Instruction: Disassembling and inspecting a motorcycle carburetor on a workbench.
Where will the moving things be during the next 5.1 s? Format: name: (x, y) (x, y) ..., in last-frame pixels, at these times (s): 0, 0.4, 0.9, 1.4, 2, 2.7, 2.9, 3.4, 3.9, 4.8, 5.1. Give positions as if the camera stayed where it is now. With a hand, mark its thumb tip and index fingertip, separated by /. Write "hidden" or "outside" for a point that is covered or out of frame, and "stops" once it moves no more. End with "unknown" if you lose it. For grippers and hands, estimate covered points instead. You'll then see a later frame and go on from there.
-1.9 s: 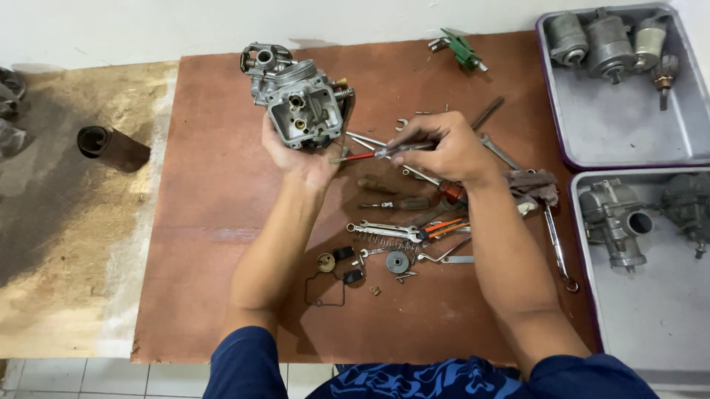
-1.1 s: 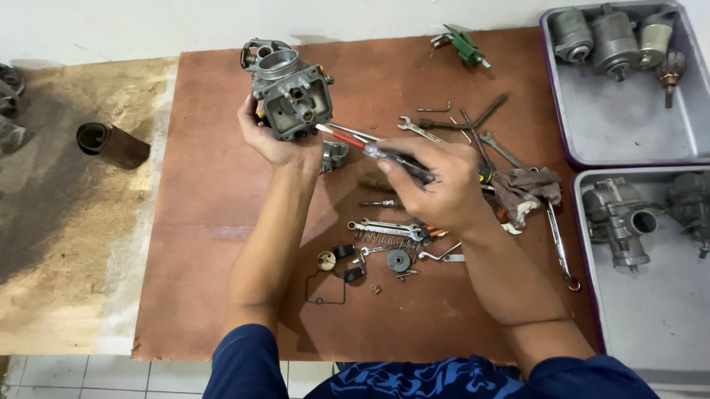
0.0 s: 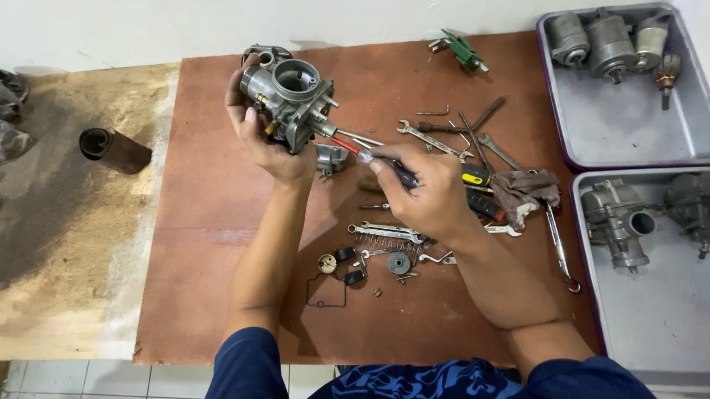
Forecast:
grey carburetor body with open float chamber: (288, 102) (288, 101) (285, 99) (287, 97) (283, 100) (283, 102) (284, 101) (291, 105) (301, 106) (305, 104) (307, 102)
left hand: (255, 114)/(244, 67) (255, 112)/(244, 68) (254, 110)/(239, 67) (260, 107)/(246, 65) (254, 114)/(242, 66) (259, 115)/(239, 69) (257, 115)/(237, 67) (267, 118)/(247, 69) (277, 115)/(262, 64) (288, 111)/(268, 65) (287, 108)/(268, 65)
right hand: (377, 164)/(375, 151) (377, 163)/(373, 149) (370, 162)/(368, 148) (367, 159)/(364, 141) (371, 157)/(364, 148) (370, 159)/(362, 148) (371, 158)/(363, 151) (366, 164)/(368, 182) (359, 167)/(353, 152) (360, 162)/(355, 145) (367, 147)/(361, 138)

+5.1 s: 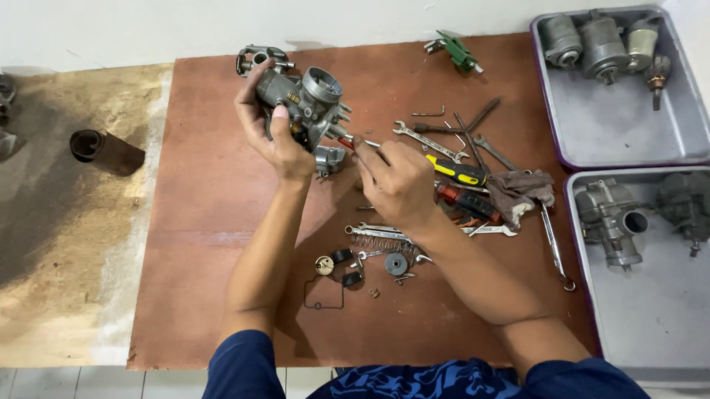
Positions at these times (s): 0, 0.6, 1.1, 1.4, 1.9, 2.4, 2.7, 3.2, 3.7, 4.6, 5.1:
grey carburetor body with open float chamber: (303, 105) (304, 111) (305, 112) (305, 111) (305, 108) (304, 108) (305, 108) (313, 112) stops
small screwdriver with red shaft: (362, 152) (359, 159) (359, 158) (359, 158) (359, 157) (360, 153) (360, 151) (361, 156) (362, 155) (363, 161) (364, 179)
left hand: (283, 111)/(264, 68) (290, 114)/(270, 72) (290, 115)/(271, 74) (291, 115)/(271, 74) (288, 112)/(269, 70) (287, 112)/(267, 73) (289, 113)/(268, 72) (301, 117)/(280, 77) (301, 117)/(278, 76) (298, 113)/(282, 72) (294, 109)/(288, 71)
right hand: (363, 150)/(357, 141) (356, 165)/(353, 155) (356, 166)/(352, 153) (356, 167)/(351, 156) (358, 163)/(357, 155) (361, 154)/(358, 138) (362, 145)/(360, 141) (356, 164)/(359, 178) (366, 160)/(369, 167) (359, 168)/(358, 183) (352, 169)/(347, 180)

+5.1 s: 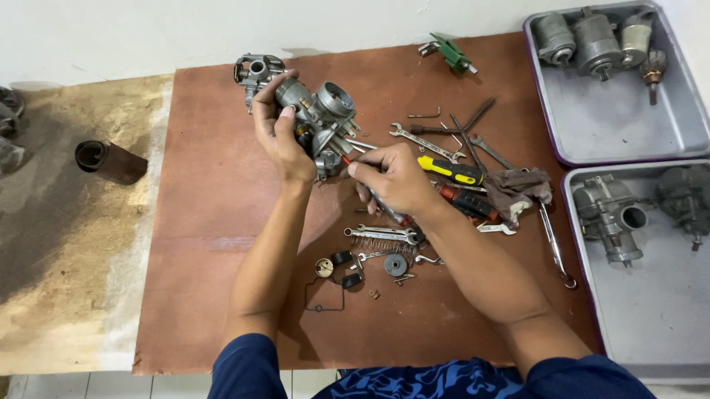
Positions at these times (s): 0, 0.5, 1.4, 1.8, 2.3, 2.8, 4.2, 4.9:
grey carburetor body with open float chamber: (317, 117) (322, 123) (320, 119) (312, 114) (299, 112) stops
small screwdriver with red shaft: (364, 182) (362, 169) (361, 165) (366, 168) (367, 173) (368, 170) (364, 163) (363, 162)
left hand: (293, 114)/(287, 77) (307, 120)/(294, 78) (302, 114)/(290, 77) (287, 104)/(281, 77) (256, 88)/(279, 89) (256, 87)/(274, 93) (283, 112)/(270, 70) (279, 114)/(266, 70)
right hand: (352, 172)/(347, 182) (357, 172)/(359, 175) (353, 171)/(355, 164) (357, 175)/(357, 160) (357, 180)/(347, 169) (362, 174)/(343, 157) (359, 172)/(357, 157) (357, 169)/(354, 154)

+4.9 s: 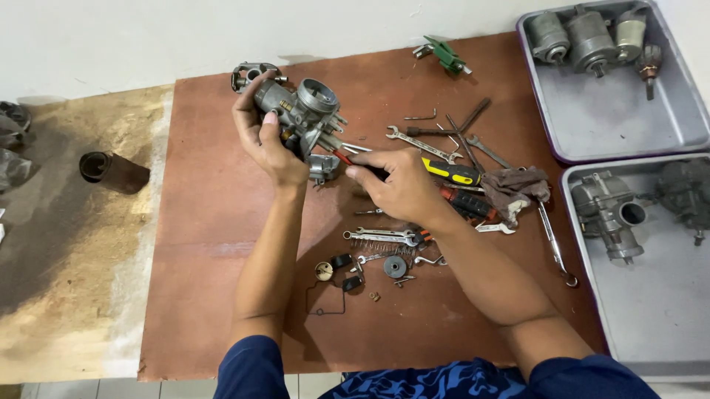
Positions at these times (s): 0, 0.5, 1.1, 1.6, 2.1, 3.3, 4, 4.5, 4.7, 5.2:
small screwdriver with red shaft: (361, 166) (357, 166) (360, 168) (357, 169) (356, 166) (390, 199) (390, 197) (390, 196) (389, 195) (371, 173)
left hand: (276, 121)/(263, 79) (279, 117)/(265, 78) (283, 121)/(266, 79) (280, 123)/(263, 81) (286, 120)/(267, 78) (251, 100)/(266, 99) (254, 93)/(271, 97) (256, 95)/(271, 97) (256, 95)/(269, 99) (246, 97)/(258, 80)
right hand: (354, 173)/(352, 159) (354, 168)/(349, 156) (352, 176)/(347, 167) (348, 176)/(347, 165) (352, 172)/(350, 163) (378, 207)/(385, 193) (382, 200)/(385, 189) (383, 199)/(384, 188) (379, 200)/(383, 189) (367, 180)/(368, 176)

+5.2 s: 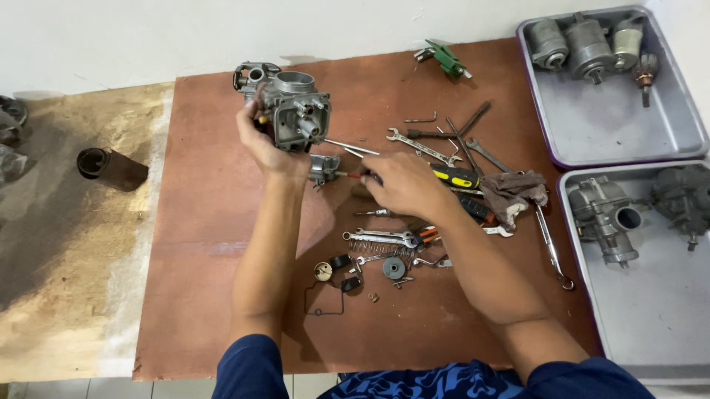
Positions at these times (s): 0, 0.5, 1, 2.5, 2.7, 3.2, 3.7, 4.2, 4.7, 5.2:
small screwdriver with red shaft: (375, 176) (371, 161) (369, 163) (361, 163) (361, 163) (361, 165) (358, 161) (361, 154) (359, 160) (358, 160)
left hand: (252, 99)/(265, 83) (262, 103)/(252, 74) (278, 106)/(266, 76) (287, 119)/(269, 79) (289, 121)/(271, 79) (292, 122)/(274, 82) (287, 118)/(269, 81) (281, 107)/(269, 80) (284, 107)/(268, 79) (288, 108)/(269, 77)
right hand: (371, 183)/(372, 179) (368, 164)/(361, 156) (363, 162)/(356, 158) (360, 168)/(352, 157) (361, 169)/(353, 157) (360, 169)/(352, 163) (361, 164)/(351, 152) (360, 152)/(352, 145) (352, 159)/(349, 161) (351, 161)/(347, 161)

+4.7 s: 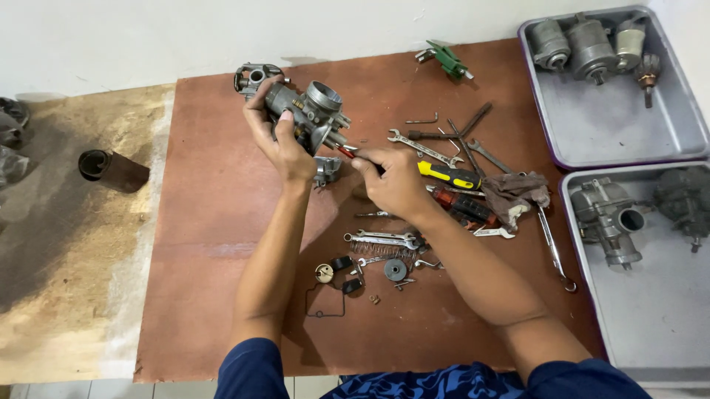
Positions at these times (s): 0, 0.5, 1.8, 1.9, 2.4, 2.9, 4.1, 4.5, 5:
grey carburetor body with open float chamber: (307, 116) (308, 117) (311, 120) (314, 120) (348, 125) (345, 126) stops
small screwdriver with red shaft: (362, 161) (360, 161) (389, 208) stops
left hand: (287, 109)/(271, 81) (291, 110)/(273, 79) (271, 97)/(289, 98) (270, 97)/(287, 100) (298, 104)/(321, 116) (306, 107)/(329, 117) (310, 113)/(335, 114) stops
right hand: (354, 160)/(352, 162) (354, 162)/(350, 162) (375, 202)/(384, 193) (351, 179)/(361, 148) (351, 160)/(377, 100) (342, 162)/(372, 102) stops

